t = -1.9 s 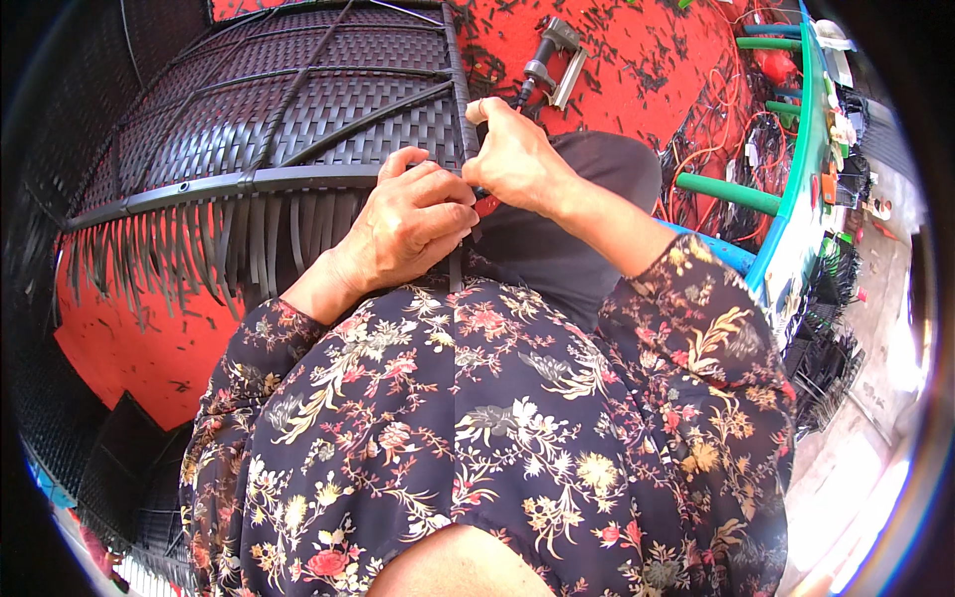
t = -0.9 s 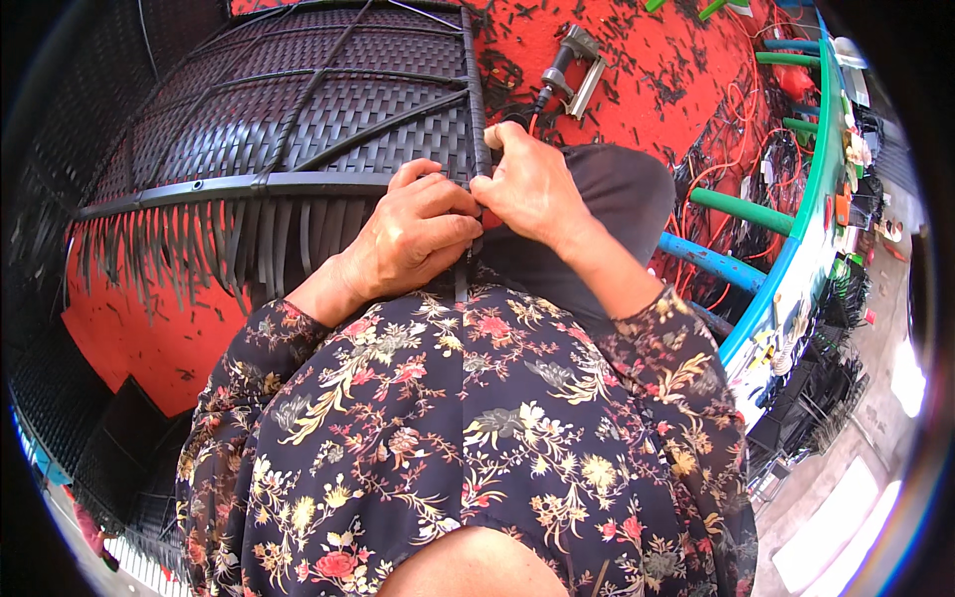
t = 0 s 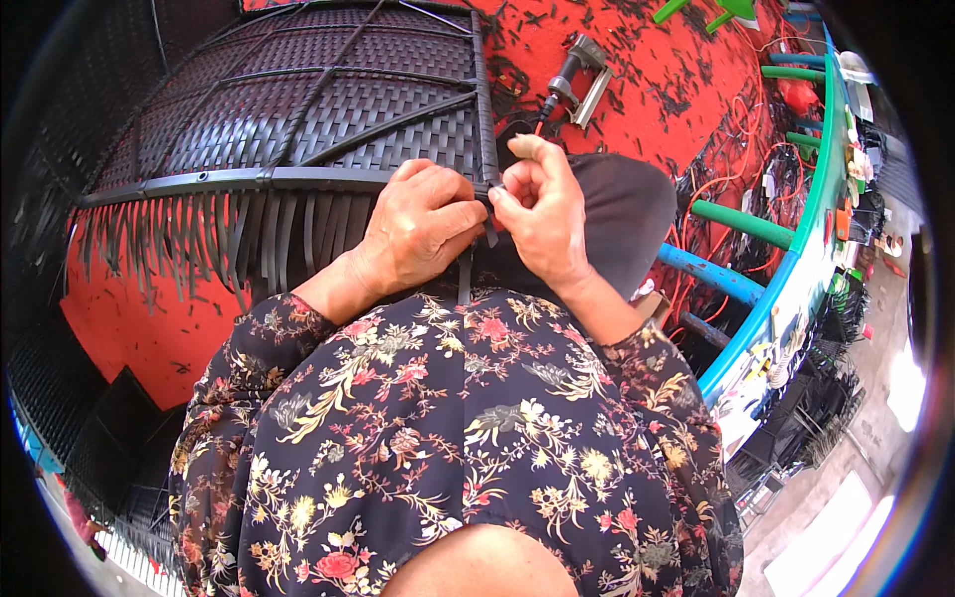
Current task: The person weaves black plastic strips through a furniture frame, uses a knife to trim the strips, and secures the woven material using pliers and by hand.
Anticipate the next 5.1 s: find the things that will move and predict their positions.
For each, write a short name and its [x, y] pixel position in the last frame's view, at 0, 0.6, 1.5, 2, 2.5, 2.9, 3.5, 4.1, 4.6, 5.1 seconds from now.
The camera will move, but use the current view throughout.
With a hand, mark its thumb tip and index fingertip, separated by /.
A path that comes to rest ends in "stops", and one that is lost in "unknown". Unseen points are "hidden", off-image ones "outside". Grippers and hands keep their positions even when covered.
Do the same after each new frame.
yellow-handled pliers: [758, 366] [758, 366] [758, 366] [744, 344] [704, 222] [513, 190] [509, 188] [512, 190] [741, 242] [767, 361]
black plastic weaving strip: [489, 218] [492, 167] [429, 135] [448, 133] [454, 126] [457, 126] [460, 130] [458, 129] [453, 135] [443, 144]
left hand: [470, 225]/[478, 212] [477, 193]/[471, 185] [430, 145]/[408, 153] [451, 146]/[420, 152] [460, 141]/[450, 149] [463, 151]/[459, 152] [462, 151]/[458, 154] [463, 152]/[458, 156] [459, 152]/[458, 148] [451, 153]/[458, 126]
right hand: [492, 191]/[511, 150] [494, 172]/[493, 167] [747, 267]/[753, 267] [747, 336]/[751, 348] [647, 203]/[679, 161] [480, 204]/[503, 157] [474, 203]/[490, 154] [475, 200]/[487, 159] [742, 222]/[737, 193] [781, 362]/[794, 379]

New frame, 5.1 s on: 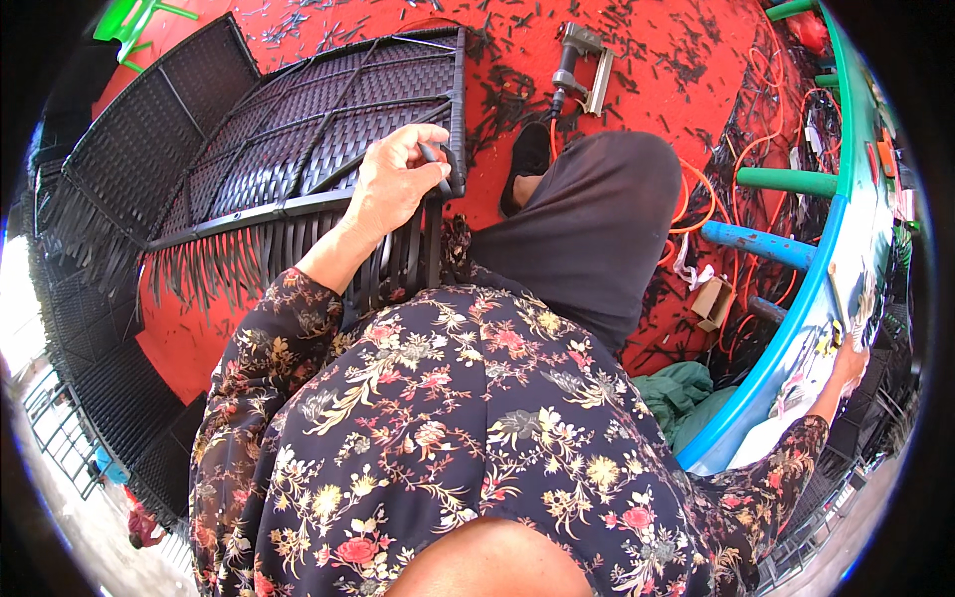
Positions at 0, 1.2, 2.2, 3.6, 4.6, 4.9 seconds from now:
yellow-handled pliers: [837, 334] [860, 332] [749, 195] [509, 167] [490, 169] [479, 220]
black plastic weaving strip: [436, 161] [416, 162] [442, 152] stops
left hand: [444, 168]/[446, 142] [417, 170]/[420, 160] [447, 166]/[442, 166] [457, 167]/[455, 172] [448, 168]/[439, 174] [441, 160]/[442, 161]
right hand: [852, 332]/[867, 349] [654, 156]/[661, 141] [735, 201]/[740, 152] [490, 193]/[513, 169] [485, 196]/[500, 152] [469, 235]/[478, 241]

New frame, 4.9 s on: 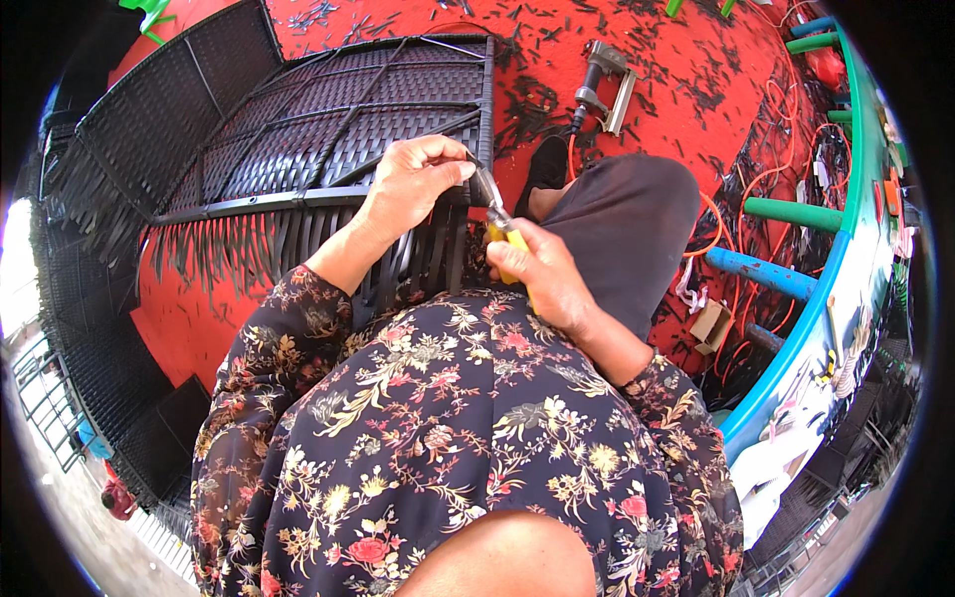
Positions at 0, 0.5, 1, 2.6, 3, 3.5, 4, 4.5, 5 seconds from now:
yellow-handled pliers: [504, 236] [500, 248] [510, 225] [825, 344] [797, 376] stops
black plastic weaving strip: [472, 158] [477, 155] [498, 143] [470, 175] [455, 176] [512, 213] [533, 238] [540, 246] [543, 249]
left hand: [467, 170]/[468, 171] [473, 146]/[471, 160] [496, 132]/[493, 143] [564, 107]/[592, 52] [439, 177]/[451, 163] [498, 232]/[500, 224] [518, 262]/[517, 251] [520, 266]/[521, 252] [525, 271]/[522, 259]
right hand: [488, 246]/[494, 252] [486, 235]/[482, 246] [495, 203]/[486, 225] [834, 369]/[832, 381] [729, 226]/[731, 210] [515, 201]/[515, 199] [548, 221]/[550, 230] [549, 227]/[551, 234] [546, 228]/[554, 239]

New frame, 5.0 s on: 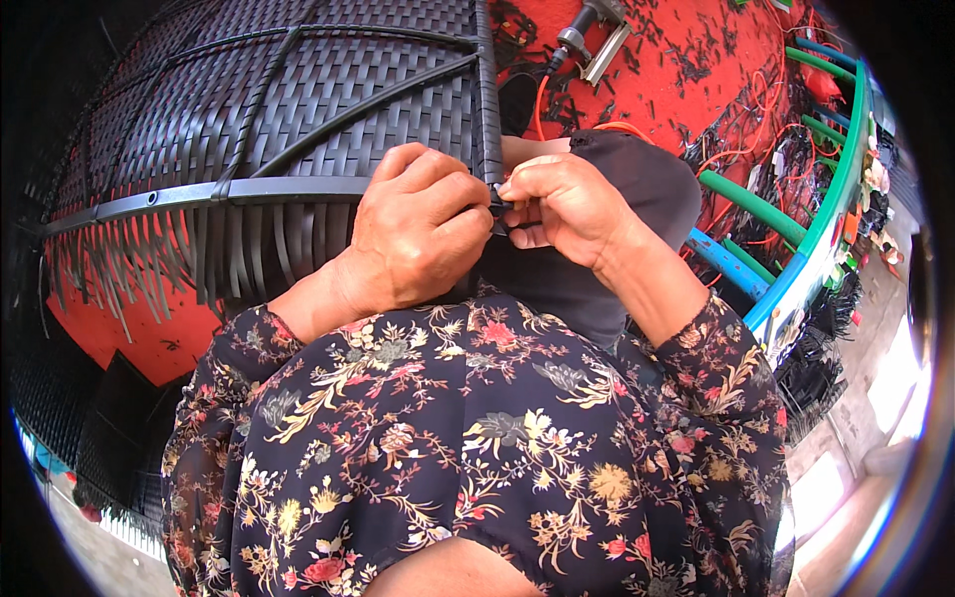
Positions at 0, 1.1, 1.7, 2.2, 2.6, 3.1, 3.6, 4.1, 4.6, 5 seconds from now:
black plastic weaving strip: [498, 206] [489, 196] [459, 169] [443, 161] [439, 159] [418, 140] [423, 131] [407, 137] [408, 151] [396, 166]
left hand: [474, 228]/[475, 217] [466, 201]/[472, 197] [443, 173]/[436, 172] [430, 161]/[426, 159] [430, 165]/[426, 162] [418, 150]/[411, 140] [418, 142]/[412, 133] [398, 142]/[394, 133] [392, 165]/[392, 143] [376, 191]/[384, 161]
right hand: [502, 180]/[510, 193] [499, 166]/[482, 158] [448, 191]/[469, 139] [442, 164]/[460, 117] [446, 152]/[455, 124] [427, 136]/[434, 129] [424, 115]/[427, 123] [446, 94]/[443, 102] [406, 115]/[406, 108] [398, 118]/[400, 110]

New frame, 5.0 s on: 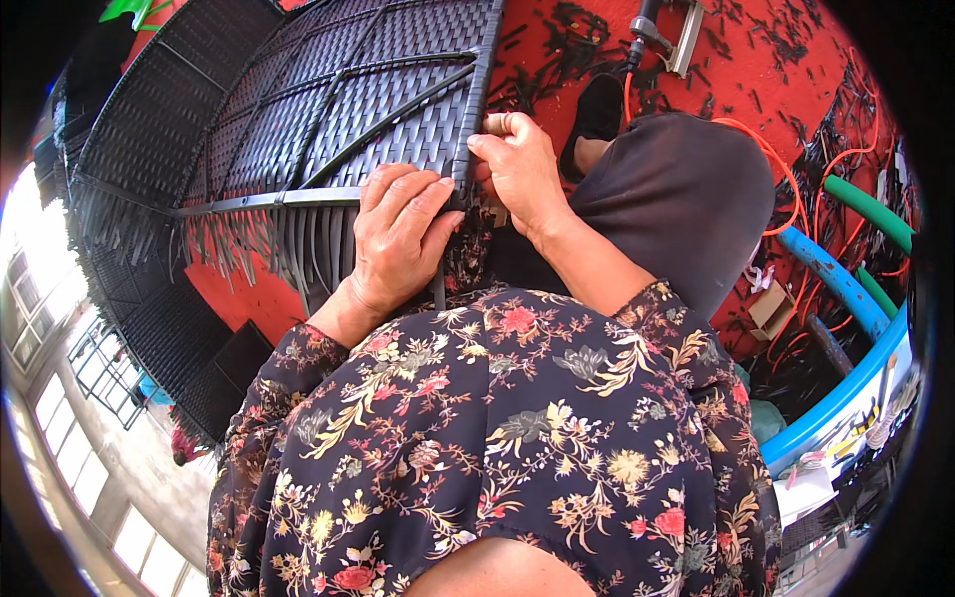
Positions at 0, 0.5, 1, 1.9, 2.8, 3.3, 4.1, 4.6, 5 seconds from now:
black plastic weaving strip: [458, 191] [455, 190] [453, 192] [455, 187] [440, 193] [446, 190] [436, 209] [450, 219] [458, 224]
left hand: [450, 215]/[449, 186] [456, 205]/[445, 177] [436, 204]/[443, 185] [438, 204]/[444, 196] [425, 202]/[423, 201] [428, 197]/[426, 202] [426, 219]/[420, 199] [440, 227]/[434, 212] [442, 233]/[442, 224]
right hand: [472, 137]/[477, 127] [475, 144]/[482, 135] [465, 144]/[475, 134] [458, 149]/[471, 136] [442, 156]/[464, 131] [443, 159]/[456, 137] [448, 197]/[446, 187] [458, 202]/[453, 179] [466, 211]/[458, 178]

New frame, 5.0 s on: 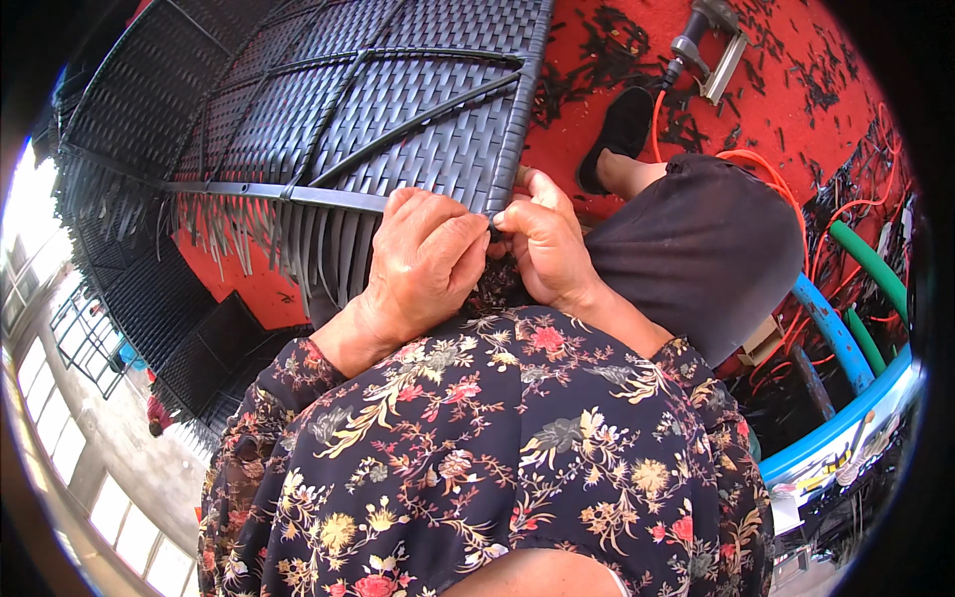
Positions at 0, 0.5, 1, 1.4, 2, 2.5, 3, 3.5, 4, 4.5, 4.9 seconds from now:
black plastic weaving strip: [492, 225] [494, 228] [480, 234] [477, 235] [467, 235] [457, 234] [458, 235] [457, 238] [470, 239] [438, 211] [453, 158]
left hand: [476, 233]/[481, 225] [478, 238]/[478, 237] [464, 234]/[469, 226] [463, 230]/[467, 221] [451, 238]/[459, 230] [443, 234]/[450, 226] [444, 239]/[445, 237] [446, 237]/[449, 231] [455, 237]/[466, 227] [432, 217]/[436, 215] [464, 143]/[464, 143]
right hand: [501, 214]/[492, 179] [495, 215]/[492, 180] [485, 223]/[483, 186] [484, 222]/[480, 189] [475, 225]/[473, 193] [464, 231]/[465, 198] [468, 221]/[460, 202] [470, 222]/[463, 205] [479, 226]/[469, 201] [450, 203]/[464, 179] [811, 307]/[826, 297]

